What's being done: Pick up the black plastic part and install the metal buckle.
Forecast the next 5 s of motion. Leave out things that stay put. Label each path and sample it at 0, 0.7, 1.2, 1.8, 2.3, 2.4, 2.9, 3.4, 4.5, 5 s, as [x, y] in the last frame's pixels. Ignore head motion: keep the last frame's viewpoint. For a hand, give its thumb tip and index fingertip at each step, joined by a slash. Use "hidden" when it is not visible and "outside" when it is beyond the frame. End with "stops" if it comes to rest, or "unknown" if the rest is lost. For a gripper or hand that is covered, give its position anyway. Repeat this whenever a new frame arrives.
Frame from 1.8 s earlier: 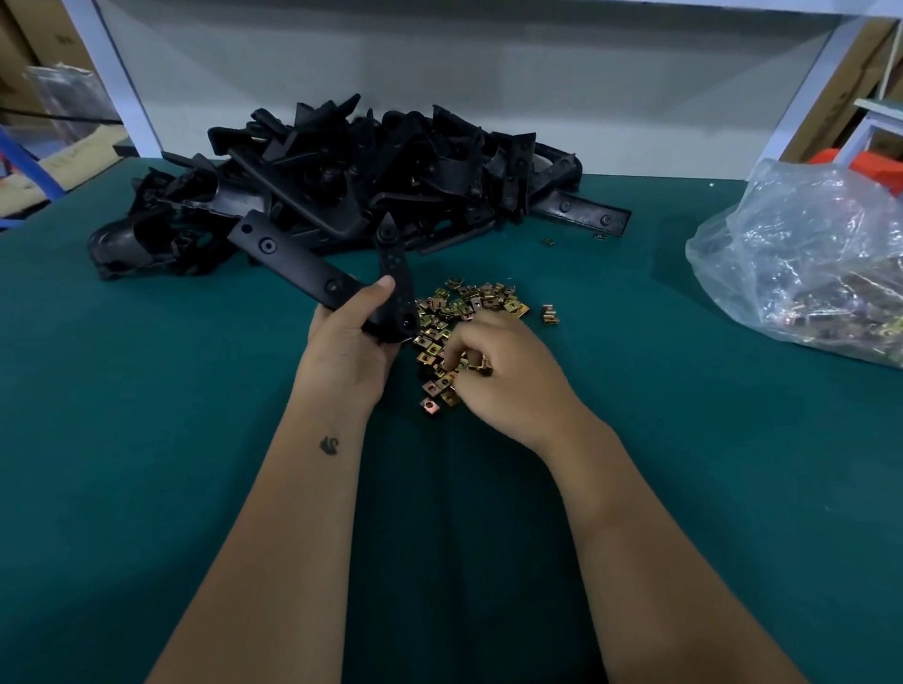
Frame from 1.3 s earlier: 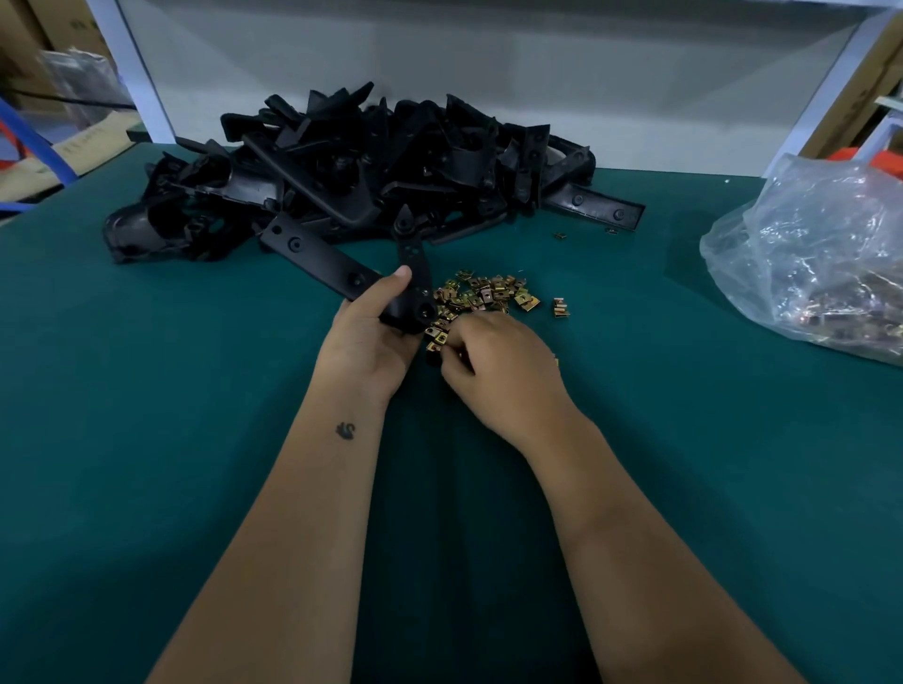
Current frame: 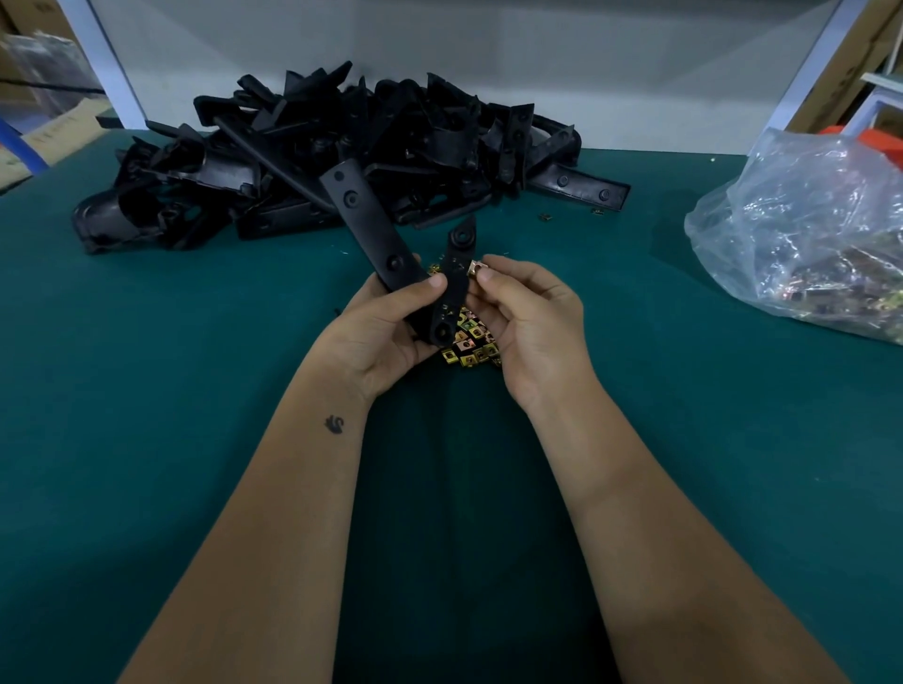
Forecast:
black L-shaped plastic part: [397, 265] [397, 259] [403, 260] [398, 251] [398, 253] [400, 255] [398, 244] [341, 253] [377, 264] [377, 263]
small brass metal buckle: [477, 267] [475, 267] [473, 273] hidden hidden hidden hidden [412, 238] [432, 225] [434, 227]
left hand: [443, 281]/[430, 259] [452, 279]/[431, 258] [452, 284]/[445, 261] [457, 280]/[431, 255] [454, 290]/[430, 258] [452, 293]/[429, 259] [454, 278]/[435, 255] [403, 257]/[382, 246] [430, 269]/[436, 261] [433, 271]/[435, 256]
right hand: [473, 280]/[480, 268] [472, 280]/[477, 274] [471, 280]/[481, 278] [467, 270]/[469, 277] [461, 282]/[459, 292] [456, 284]/[454, 297] [475, 261]/[465, 267] [476, 322]/[466, 309] [477, 270]/[478, 262] [472, 273]/[467, 265]

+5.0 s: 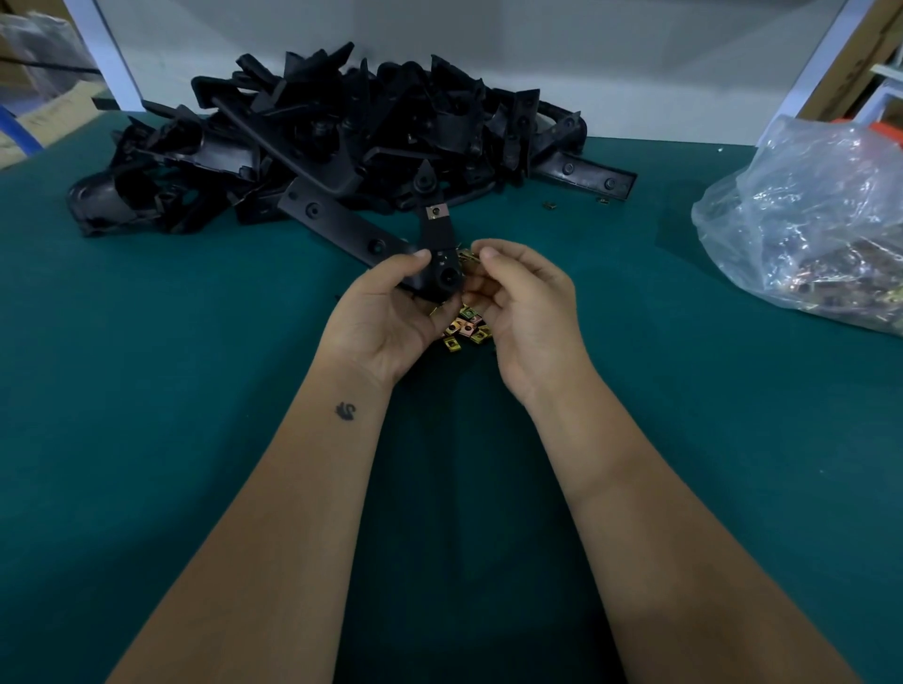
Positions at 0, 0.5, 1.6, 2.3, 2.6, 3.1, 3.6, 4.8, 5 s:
black L-shaped plastic part: [380, 248] [383, 244] [401, 231] [398, 231] [374, 229] [386, 232] [403, 229] [385, 231] [382, 233]
small brass metal buckle: [437, 212] [445, 214] [476, 216] [472, 213] [449, 197] [465, 206] [488, 223] [463, 208] [457, 206]
left hand: [437, 257]/[439, 242] [439, 261]/[443, 243] [462, 257]/[443, 234] [458, 255]/[443, 232] [438, 261]/[433, 231] [447, 268]/[447, 240] [456, 276]/[462, 237] [444, 269]/[446, 239] [442, 269]/[447, 241]
right hand: [476, 260]/[471, 251] [469, 266]/[467, 250] [468, 268]/[485, 257] [474, 256]/[486, 243] [443, 256]/[459, 256] [451, 253]/[471, 272] [461, 247]/[488, 234] [450, 267]/[477, 266] [448, 268]/[474, 264]

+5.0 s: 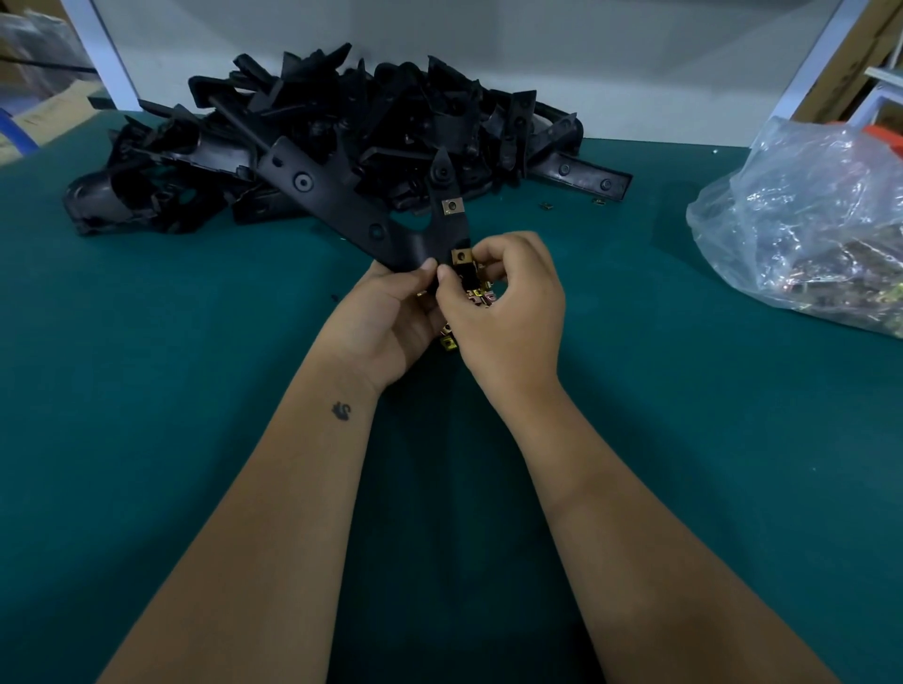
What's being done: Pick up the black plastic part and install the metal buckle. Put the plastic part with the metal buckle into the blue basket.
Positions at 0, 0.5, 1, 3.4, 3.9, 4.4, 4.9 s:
small brass metal buckle: [453, 206] [445, 199] [468, 220] hidden hidden hidden hidden
small brass metal buckle: [461, 257] [445, 248] [456, 265] hidden hidden hidden hidden
left hand: [439, 268]/[443, 241] [428, 244]/[435, 239] [441, 256]/[446, 240] outside unknown
right hand: [444, 267]/[471, 263] [450, 258]/[446, 257] [453, 265]/[463, 280] unknown

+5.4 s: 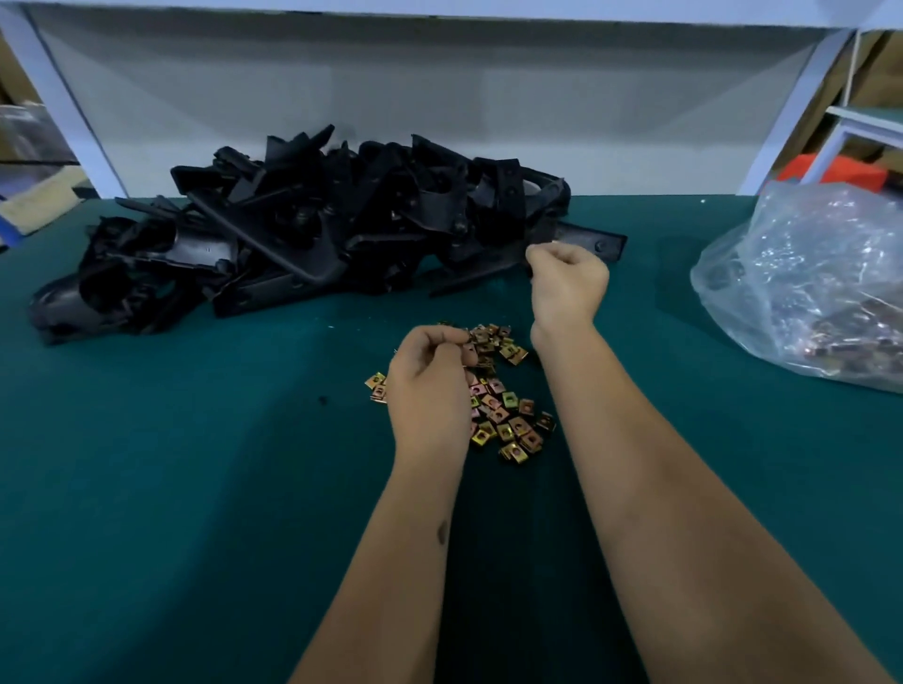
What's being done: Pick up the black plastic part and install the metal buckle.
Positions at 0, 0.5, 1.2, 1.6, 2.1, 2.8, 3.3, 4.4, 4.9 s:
black L-shaped plastic part: [494, 265] [530, 283] [369, 332] [334, 343] [368, 335] [370, 339] [367, 341] [395, 337] [400, 341]
small brass metal buckle: hidden hidden hidden hidden hidden [511, 328] [474, 339] [491, 326] [470, 318]
left hand: [444, 353]/[468, 342] [419, 340]/[412, 310] [396, 320]/[437, 314] [387, 333]/[389, 328] [422, 336]/[414, 330] [431, 338]/[421, 332] [447, 344]/[418, 332] [459, 339]/[443, 331] [464, 328]/[465, 325]
right hand: [529, 257]/[531, 253] [572, 336]/[590, 320] [444, 367]/[426, 353] [558, 360]/[549, 322] [561, 358]/[548, 317] [517, 336]/[514, 311] [475, 343]/[477, 333] [485, 335]/[488, 332] [477, 329]/[484, 331]

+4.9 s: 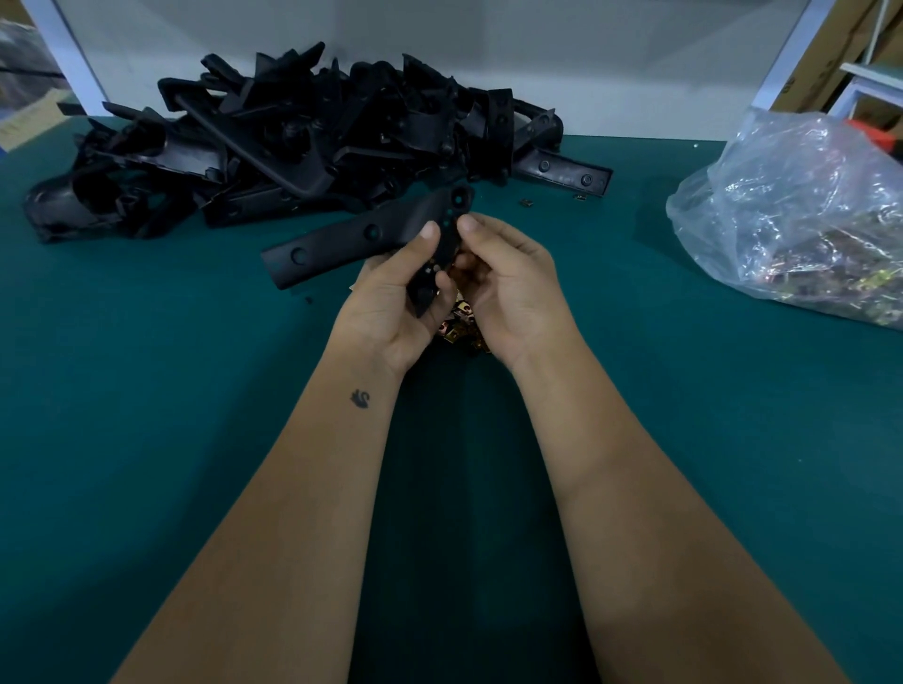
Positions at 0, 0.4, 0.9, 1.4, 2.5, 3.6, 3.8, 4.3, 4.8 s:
black L-shaped plastic part: [378, 231] [376, 227] [338, 232] [322, 233] [336, 230] [367, 223] [364, 224] [368, 202] [363, 207]
small brass metal buckle: [446, 218] [431, 212] [411, 204] [393, 202] [411, 198] [439, 186] [434, 184] [457, 171] [448, 165]
small brass metal buckle: hidden hidden hidden hidden [457, 249] [450, 238] [441, 235] hidden hidden
left hand: [439, 225]/[442, 228] [442, 236]/[414, 241] [397, 222]/[404, 223] [375, 223]/[381, 226] [399, 239]/[400, 236] [422, 234]/[432, 224] [418, 230]/[430, 225] [440, 225]/[409, 209] [439, 218]/[410, 200]
right hand: [451, 227]/[456, 225] [445, 224]/[452, 240] [492, 228]/[482, 225] [468, 292]/[455, 284] [460, 256]/[459, 222] [458, 230]/[448, 245] [451, 232]/[444, 253] [456, 227]/[453, 231] [449, 223]/[445, 228]

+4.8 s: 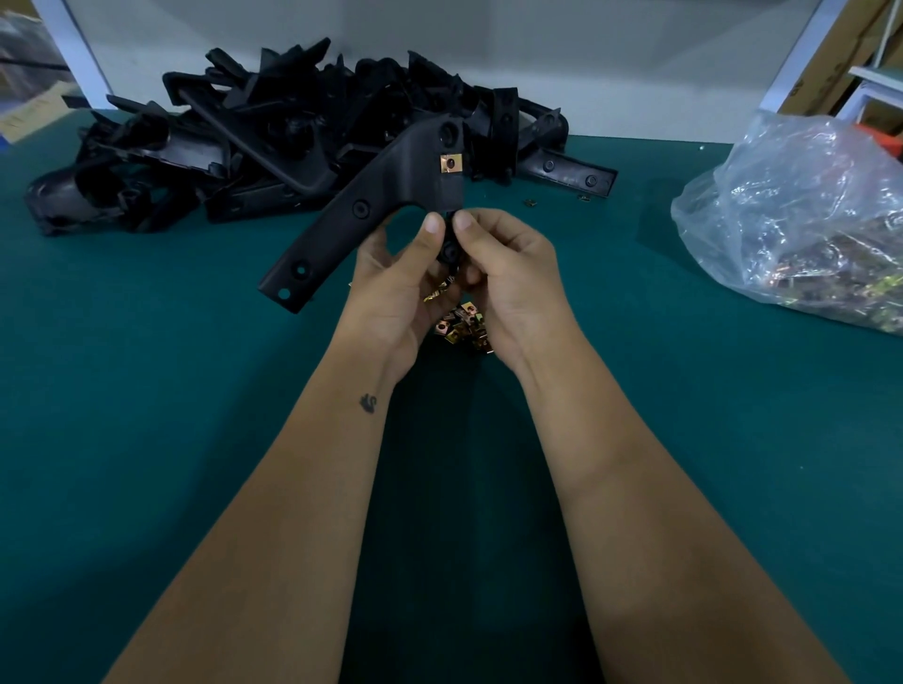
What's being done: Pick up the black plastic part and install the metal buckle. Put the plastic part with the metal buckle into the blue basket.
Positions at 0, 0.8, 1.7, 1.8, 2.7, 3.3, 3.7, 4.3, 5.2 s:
black L-shaped plastic part: [365, 205] [373, 211] [427, 188] [450, 189] outside outside hidden hidden hidden
black L-shaped plastic part: [72, 199] [72, 199] [72, 199] [72, 199] [72, 199] [72, 199] [72, 199] [72, 199] [112, 111]
small brass metal buckle: [451, 164] [458, 183] [522, 180] [541, 180] outside hidden hidden hidden hidden
small brass metal buckle: hidden hidden [504, 223] [523, 226] hidden hidden hidden hidden hidden
left hand: [442, 216]/[413, 199] [409, 229]/[414, 223] [386, 204]/[377, 212] [385, 205]/[373, 208] outside outside outside [384, 281]/[411, 283] [237, 146]/[198, 115]
right hand: [452, 222]/[447, 227] [451, 213]/[445, 250] [479, 210]/[490, 259] [500, 210]/[504, 257] outside outside outside [494, 295]/[482, 283] [458, 248]/[445, 255]

